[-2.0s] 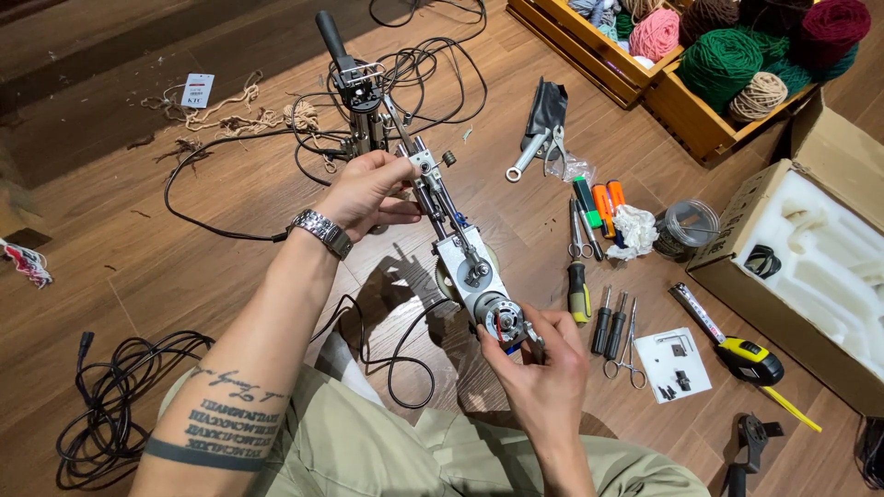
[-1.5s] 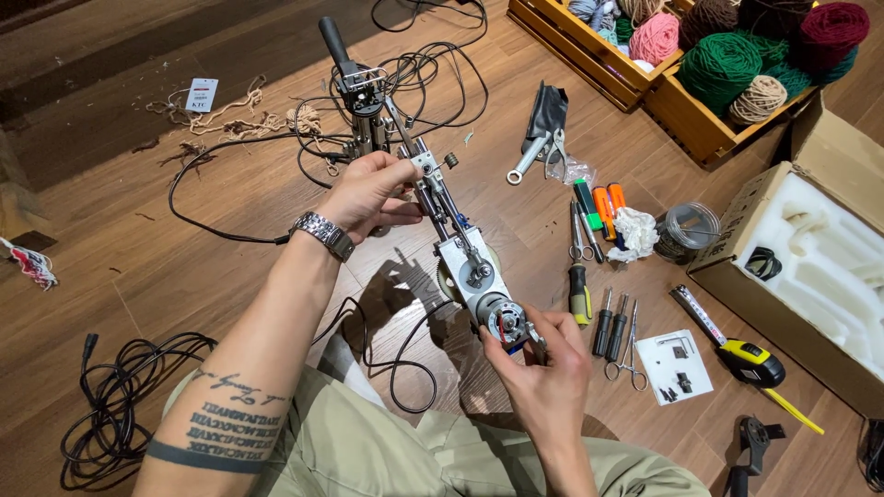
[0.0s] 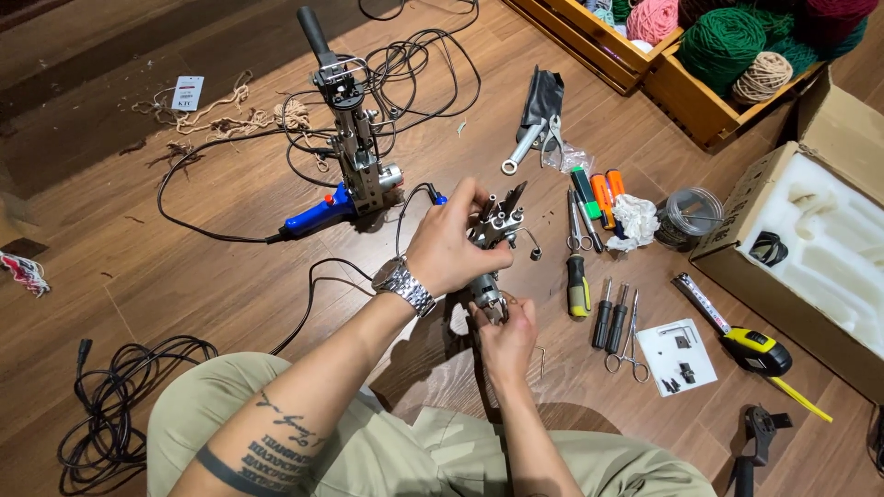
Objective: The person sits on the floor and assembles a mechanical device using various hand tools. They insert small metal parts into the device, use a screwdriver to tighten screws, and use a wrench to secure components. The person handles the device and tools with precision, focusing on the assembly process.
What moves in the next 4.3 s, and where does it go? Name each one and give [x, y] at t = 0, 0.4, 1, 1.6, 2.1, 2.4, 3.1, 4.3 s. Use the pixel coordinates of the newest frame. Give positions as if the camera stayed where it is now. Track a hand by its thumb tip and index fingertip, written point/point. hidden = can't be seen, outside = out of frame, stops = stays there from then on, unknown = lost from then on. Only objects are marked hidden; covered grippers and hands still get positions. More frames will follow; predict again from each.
small steel open-end wrench: [500, 312] [494, 314] [494, 315] [551, 279] [556, 279] [570, 284] [558, 299] [528, 287]
left hand: [506, 251]/[486, 210] [493, 261]/[476, 220] [492, 270]/[474, 230] [501, 265]/[478, 224] [490, 260]/[475, 224] [490, 262]/[475, 225] [499, 264]/[474, 226] [498, 265]/[475, 227]
right hand: [472, 310]/[494, 298] [467, 312]/[490, 301] [470, 318]/[495, 299] [514, 268]/[524, 251] [527, 263]/[536, 248] [556, 283]/[550, 249] [518, 279]/[523, 268] [507, 268]/[512, 265]

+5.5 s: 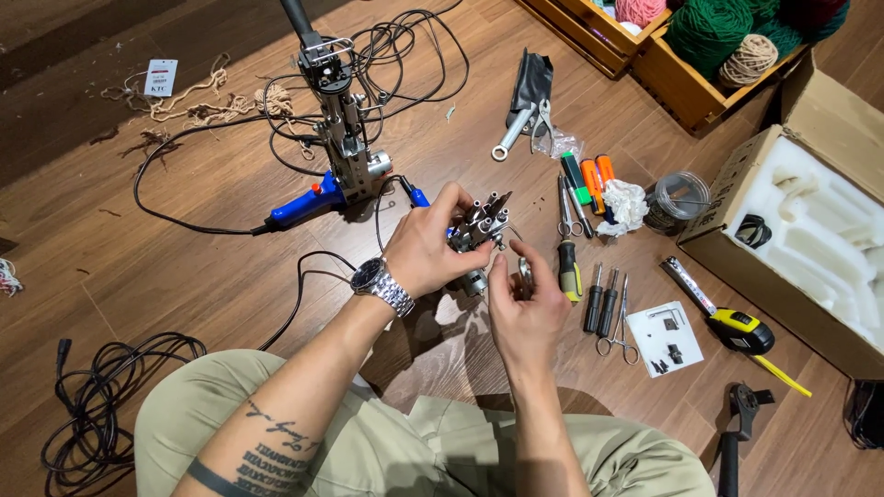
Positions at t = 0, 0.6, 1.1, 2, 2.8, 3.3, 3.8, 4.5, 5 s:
small steel open-end wrench: [524, 279] [517, 285] [517, 286] [523, 267] [520, 268] [513, 267] [517, 257] [539, 264] [516, 283]
left hand: [494, 250]/[468, 212] [493, 253]/[468, 212] [492, 250]/[468, 212] [493, 251]/[466, 213] [492, 253]/[467, 213] [486, 252]/[469, 212] [482, 254]/[471, 213] [480, 261]/[471, 197] [408, 258]/[432, 215]
right hand: [496, 258]/[506, 247] [499, 274]/[502, 242] [496, 272]/[502, 244] [498, 254]/[501, 247] [494, 256]/[503, 244] [498, 251]/[498, 246] [502, 250]/[490, 269] [521, 234]/[508, 234] [487, 289]/[492, 282]

